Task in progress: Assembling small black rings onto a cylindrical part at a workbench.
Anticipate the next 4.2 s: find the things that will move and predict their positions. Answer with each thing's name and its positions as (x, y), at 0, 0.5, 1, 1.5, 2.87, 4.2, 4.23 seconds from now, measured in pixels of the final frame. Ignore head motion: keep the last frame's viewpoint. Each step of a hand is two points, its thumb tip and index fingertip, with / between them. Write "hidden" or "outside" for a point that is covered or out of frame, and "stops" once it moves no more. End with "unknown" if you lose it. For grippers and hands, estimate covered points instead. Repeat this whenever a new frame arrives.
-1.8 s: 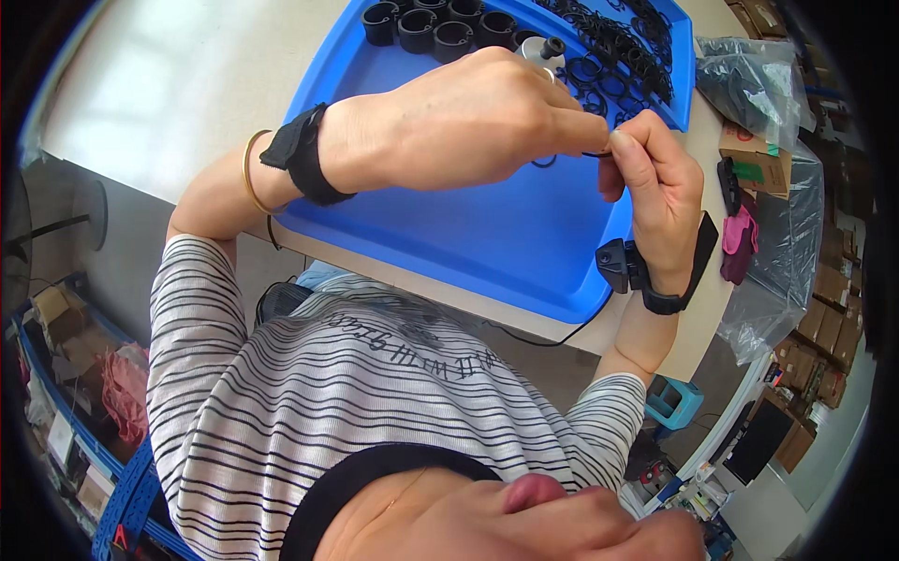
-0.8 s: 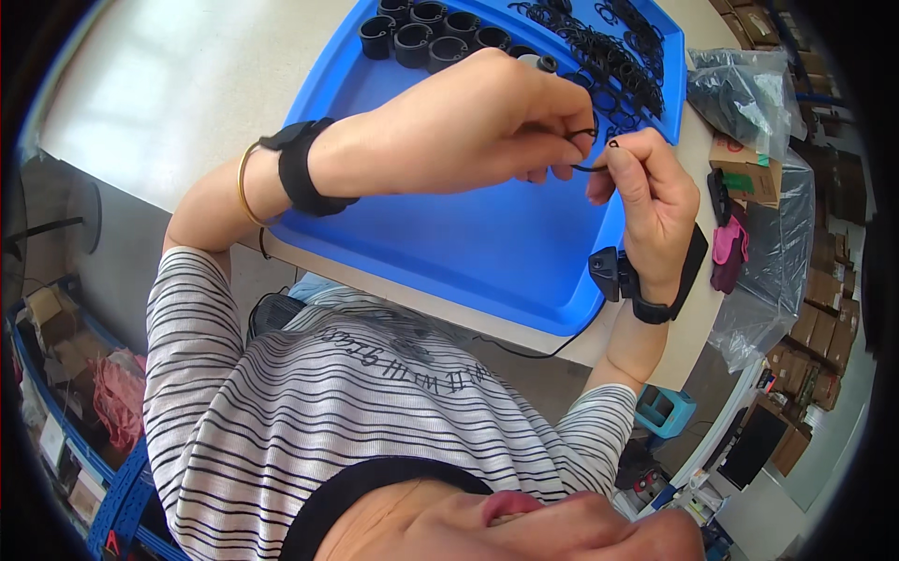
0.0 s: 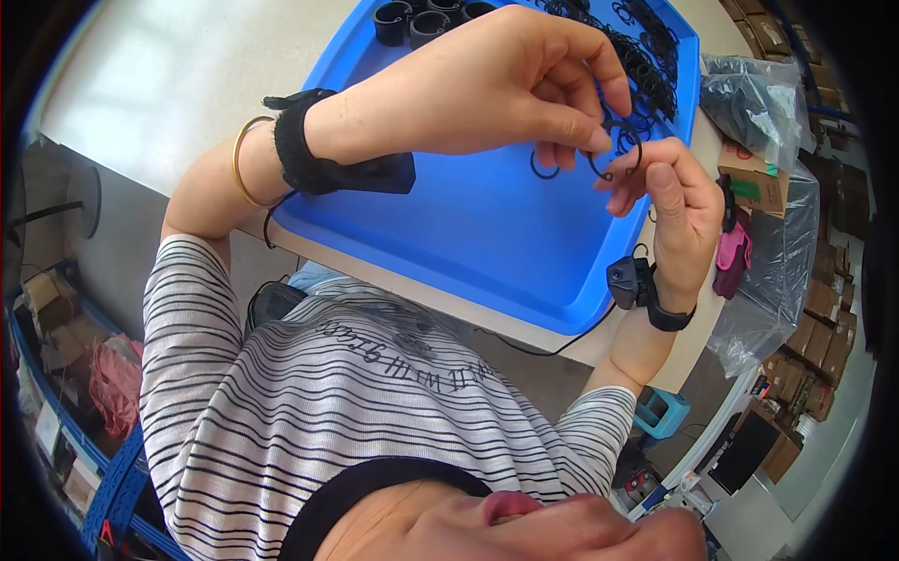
left hand: (605, 133)/(612, 115) (582, 151)/(634, 134) (569, 172)/(580, 152) (585, 173)/(611, 146) (610, 157)/(598, 139) (575, 167)/(559, 138) (576, 168)/(555, 140)
right hand: (642, 162)/(622, 163) (619, 152)/(603, 160) (600, 153)/(576, 155) (616, 147)/(581, 168) (623, 156)/(610, 146) stops

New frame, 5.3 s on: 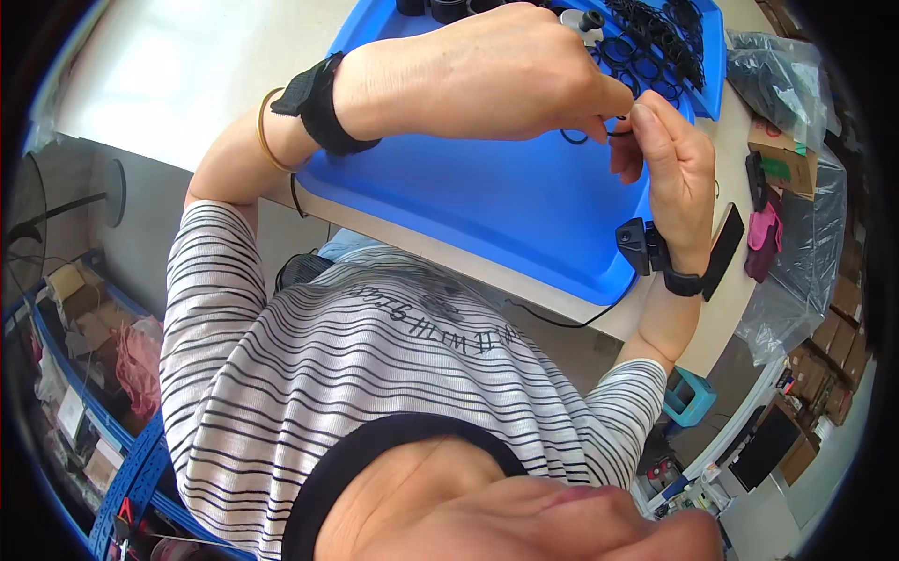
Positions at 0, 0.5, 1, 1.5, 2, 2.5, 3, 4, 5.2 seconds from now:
black open retaining ring: (620, 119) (620, 120) (616, 118) (634, 105) (624, 94) (629, 91) (599, 15) (579, 19) (585, 15)
left hand: (586, 131)/(584, 109) (585, 130)/(586, 109) (584, 130)/(589, 114) (589, 114)/(579, 87) (624, 78)/(629, 70) (623, 117)/(669, 82) (599, 36)/outside (582, 29)/outside (572, 24)/outside
right hand: (637, 105)/(612, 134) (637, 104)/(614, 136) (635, 102)/(609, 135) (656, 100)/(621, 122) (677, 104)/(637, 110) (646, 110)/(640, 108) (660, 112)/(647, 102) (647, 113)/(633, 107) (647, 105)/(636, 92)

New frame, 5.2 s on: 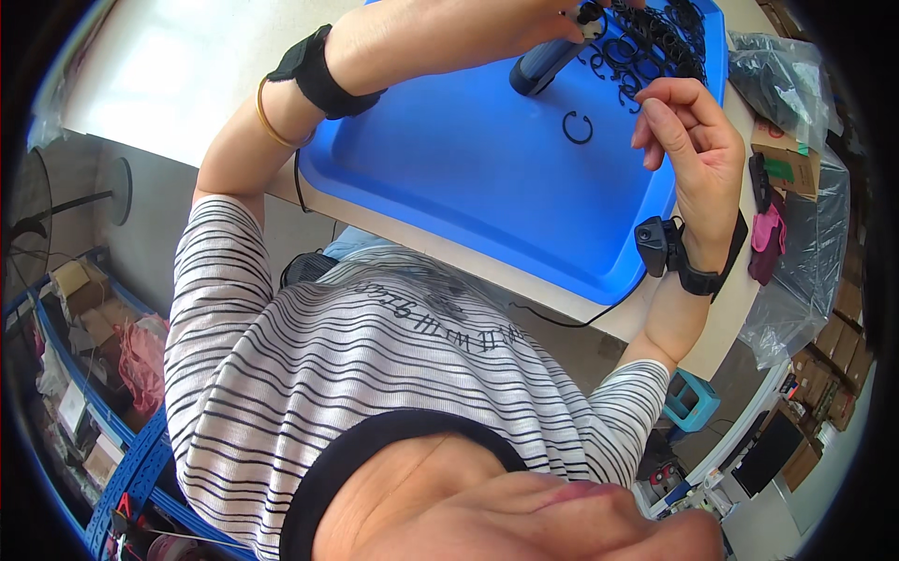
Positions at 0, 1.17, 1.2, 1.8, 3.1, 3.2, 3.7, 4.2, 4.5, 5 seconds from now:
black open retaining ring: hidden hidden hidden hidden (638, 129) (639, 127) (626, 137) (663, 110) (657, 110) (645, 91)
black open retaining ring: hidden hidden hidden hidden (641, 129) (642, 127) (686, 135) (670, 114) (656, 121) (650, 118)
black open retaining ring: hidden hidden hidden hidden (642, 132) (644, 130) (687, 137) (671, 117) (658, 124) (652, 121)
left hand: (573, 26)/outside (610, 84)/(708, 45) (616, 80)/(710, 42) (617, 66)/(679, 39) (609, 160)/(627, 133) (605, 153)/(626, 131) (615, 108)/(619, 110) (645, 92)/(656, 80) (628, 113)/(670, 100) (620, 105)/(680, 78)
right hand: (647, 104)/(636, 92) (729, 153)/(728, 153) (726, 157)/(726, 157) (642, 107)/(648, 86) (662, 132)/(661, 116) (665, 126)/(661, 106) (704, 125)/(691, 98) (699, 112)/(676, 91) (674, 117)/(663, 100) (668, 111)/(655, 96)

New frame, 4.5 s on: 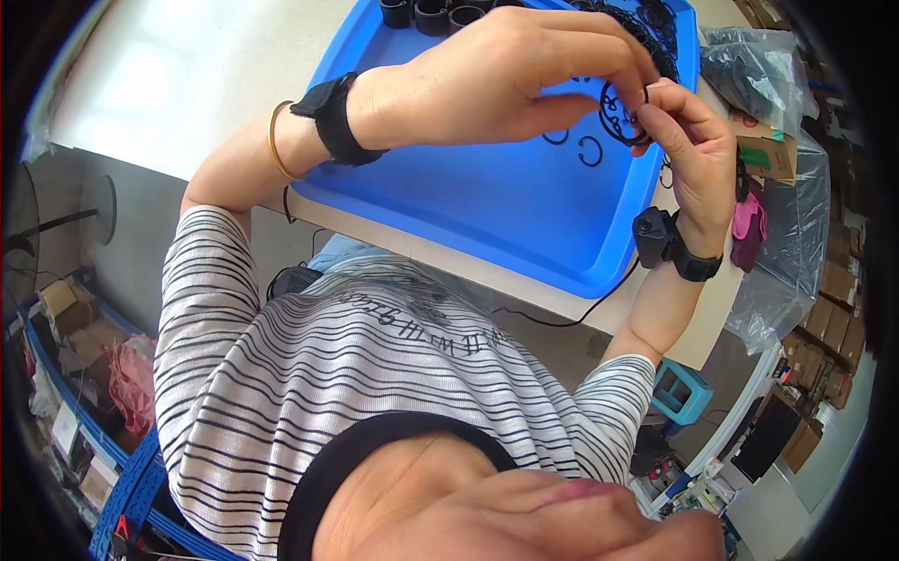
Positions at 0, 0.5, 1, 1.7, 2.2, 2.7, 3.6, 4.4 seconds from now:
black open retaining ring: (625, 107) (613, 88) (555, 18) (549, 28) hidden hidden hidden hidden
black open retaining ring: (627, 118) (620, 115) (616, 113) (608, 117) (614, 112) (604, 122) (614, 104) (623, 114)
black open retaining ring: (628, 121) (622, 118) (617, 115) (610, 120) (616, 116) (614, 120) (659, 112) hidden
left hand: (596, 111)/(636, 94) (588, 104)/(645, 73) (559, 34)/outside (545, 42)/outside (576, 74)/(613, 29) (588, 104)/(601, 103) (604, 78)/(589, 93) (604, 82)/(595, 109)
right hand: (643, 112)/(632, 97) (637, 107)/(624, 94) (643, 102)/(627, 103) (631, 110)/(616, 105) (631, 122)/(628, 77) (630, 115)/(625, 77) (682, 107)/(675, 78) (649, 103)/(644, 72)

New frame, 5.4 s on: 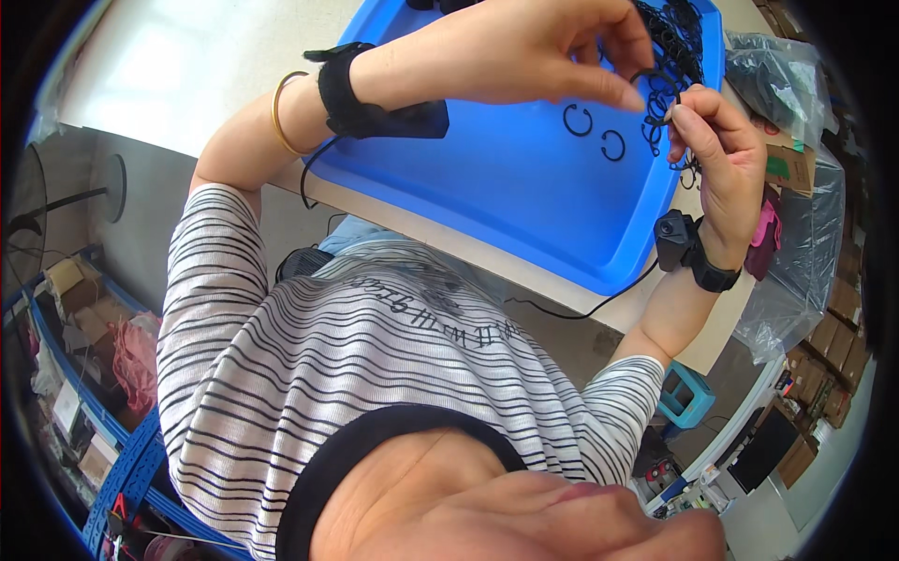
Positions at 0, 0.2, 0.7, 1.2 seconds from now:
black open retaining ring: (655, 97) (646, 98) (589, 17) (583, 19)
black open retaining ring: (681, 151) (677, 154) (672, 144) (663, 146)
left hand: (637, 96)/(636, 72) (618, 101)/(690, 62) (597, 38)/outside (581, 36)/outside

